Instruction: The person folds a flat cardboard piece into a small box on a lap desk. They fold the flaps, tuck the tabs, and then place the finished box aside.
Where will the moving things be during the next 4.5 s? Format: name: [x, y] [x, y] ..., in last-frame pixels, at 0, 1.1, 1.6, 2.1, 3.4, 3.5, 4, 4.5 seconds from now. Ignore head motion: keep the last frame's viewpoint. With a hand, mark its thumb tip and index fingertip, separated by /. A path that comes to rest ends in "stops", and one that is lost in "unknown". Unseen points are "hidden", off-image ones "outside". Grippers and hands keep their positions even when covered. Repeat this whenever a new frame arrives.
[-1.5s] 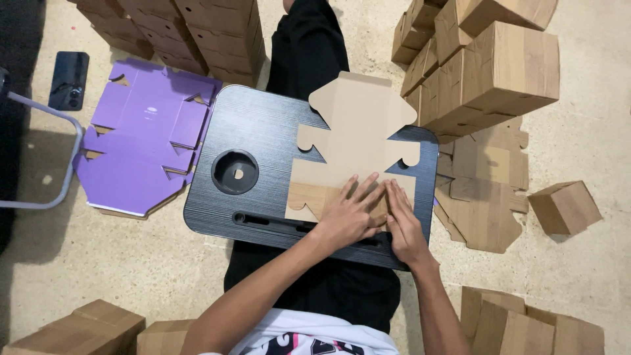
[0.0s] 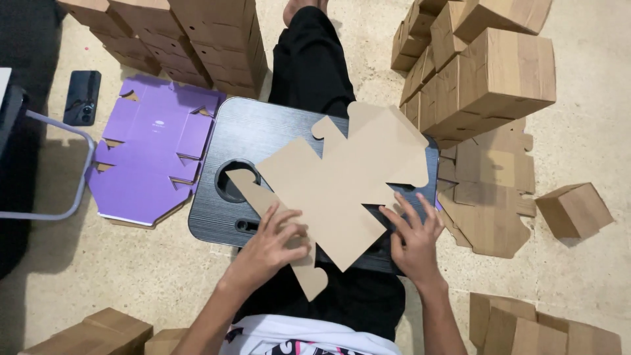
wood-patterned cardboard box, folded from a flat blank: [340, 192] [362, 189] stops
left hand: [299, 252]/[305, 250] [278, 213]/[292, 204] [286, 228]/[290, 209] [294, 199]/[285, 196] [311, 202]/[301, 183] [315, 210]/[307, 169] [309, 142]/[306, 106] [316, 122]/[315, 99]
right hand: [402, 230]/[381, 209] [392, 255]/[385, 232] [384, 240]/[383, 226] [365, 221]/[370, 219] [349, 226]/[346, 207] stops

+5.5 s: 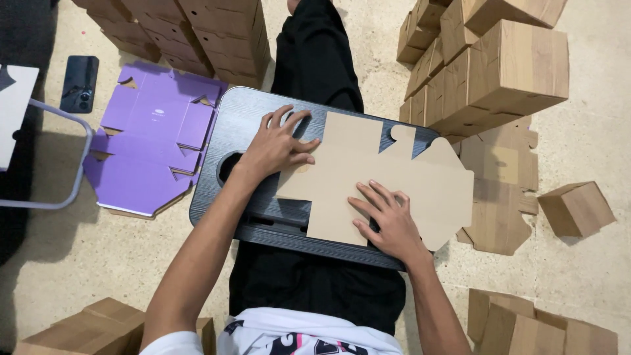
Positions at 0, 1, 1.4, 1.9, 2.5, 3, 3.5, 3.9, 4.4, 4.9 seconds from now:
wood-patterned cardboard box, folded from a flat blank: [367, 182] [369, 182] [368, 181] [369, 176] [367, 176] [365, 173] [368, 171] stops
left hand: [315, 163]/[318, 146] [315, 238]/[320, 175] [320, 255]/[352, 212] [336, 213]/[338, 207] [340, 196]/[339, 199] [342, 193]/[340, 189] [340, 198]/[339, 191] [340, 198]/[340, 192] [342, 202]/[334, 203] [306, 180]/[311, 152]
right hand: [352, 221]/[349, 203] [352, 221]/[350, 203] [361, 213]/[356, 199] [399, 210]/[382, 201] [408, 239]/[400, 224] [400, 211]/[394, 204] [383, 199]/[379, 190] [372, 199]/[370, 186] [361, 205]/[354, 187] [361, 198]/[354, 184]

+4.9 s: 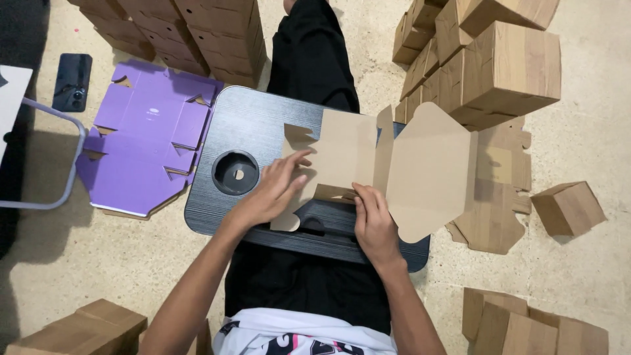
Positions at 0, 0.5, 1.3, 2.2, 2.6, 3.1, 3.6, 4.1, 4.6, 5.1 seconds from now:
wood-patterned cardboard box, folded from a flat blank: [367, 168] [367, 168] [363, 167] [348, 174] [347, 182] [350, 182] [339, 173] [341, 173] [336, 164] [339, 160]
left hand: [304, 181]/[309, 152] [274, 205]/[283, 204] [322, 196]/[321, 194] [333, 232]/[332, 204] [339, 216]/[333, 210] [339, 205]/[345, 200] [313, 199]/[322, 196] [322, 212]/[326, 205] [312, 207]/[326, 199] [327, 194]/[345, 184]
right hand: [359, 198]/[352, 185] [359, 196]/[352, 185] [349, 201]/[337, 190] [356, 203]/[369, 218] [372, 199]/[367, 185] [314, 261]/[333, 225] [378, 248]/[377, 233] [350, 248]/[349, 209] [365, 251]/[367, 223] [379, 200]/[377, 190]

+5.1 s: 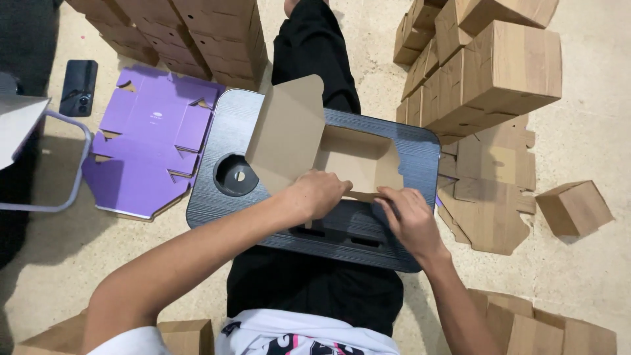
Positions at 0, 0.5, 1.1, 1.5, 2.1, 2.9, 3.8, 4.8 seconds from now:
wood-patterned cardboard box, folded from a flat blank: [337, 161] [338, 159] [339, 158] [340, 156] [340, 160] [336, 155] [343, 157] [353, 160]
left hand: [326, 195]/[344, 185] [328, 191]/[339, 183] [334, 188]/[339, 184] [340, 182]/[352, 171] [305, 227]/[328, 208] [323, 186]/[322, 181] [329, 179]/[329, 166] [304, 141]/[311, 120]
right hand: [377, 201]/[375, 191] [366, 198]/[362, 191] [359, 189]/[362, 183] [356, 198]/[360, 188] [354, 189]/[359, 195] [349, 192]/[351, 195] [339, 207]/[335, 184] [439, 153]/[431, 128]

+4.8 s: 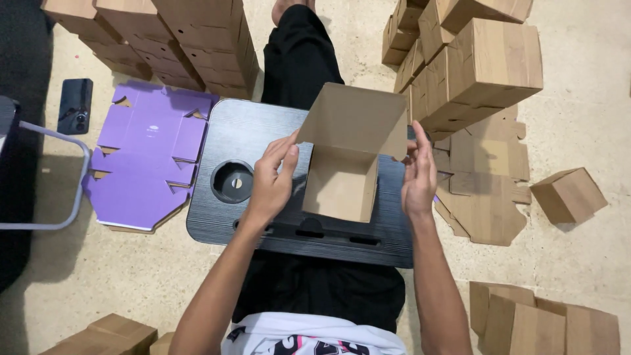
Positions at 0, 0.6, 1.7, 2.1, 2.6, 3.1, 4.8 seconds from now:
wood-patterned cardboard box, folded from a flat blank: [345, 163] [347, 179] [344, 176] [343, 176] [342, 176] [347, 198] hidden
left hand: [295, 148]/[301, 127] [313, 193]/[312, 162] [313, 205]/[315, 195] [312, 184]/[296, 150] [309, 179]/[307, 149] [323, 213]/[317, 160] [349, 221]/[349, 202]
right hand: [428, 151]/[419, 127] [372, 194]/[383, 160] [370, 208]/[366, 196] [387, 178]/[389, 155] [376, 188]/[375, 171] [365, 224]/[389, 181] unknown

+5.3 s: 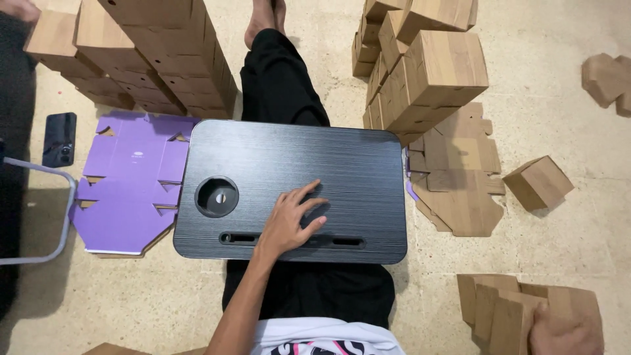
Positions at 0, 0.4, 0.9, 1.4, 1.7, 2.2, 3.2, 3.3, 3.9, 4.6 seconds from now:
left hand: [325, 219]/[328, 201] [325, 218]/[328, 201] [325, 218]/[328, 201] [326, 220]/[324, 203] [324, 219]/[324, 202] [324, 217]/[323, 203] [320, 210]/[321, 200] stops
right hand: [537, 304]/[582, 318] [505, 309]/[554, 292] [507, 302]/[554, 287] [444, 222]/[467, 217] [440, 228]/[460, 210] [447, 224]/[468, 210] [458, 221]/[459, 196] [459, 221]/[460, 195] [445, 224]/[445, 194] [430, 210]/[444, 197]

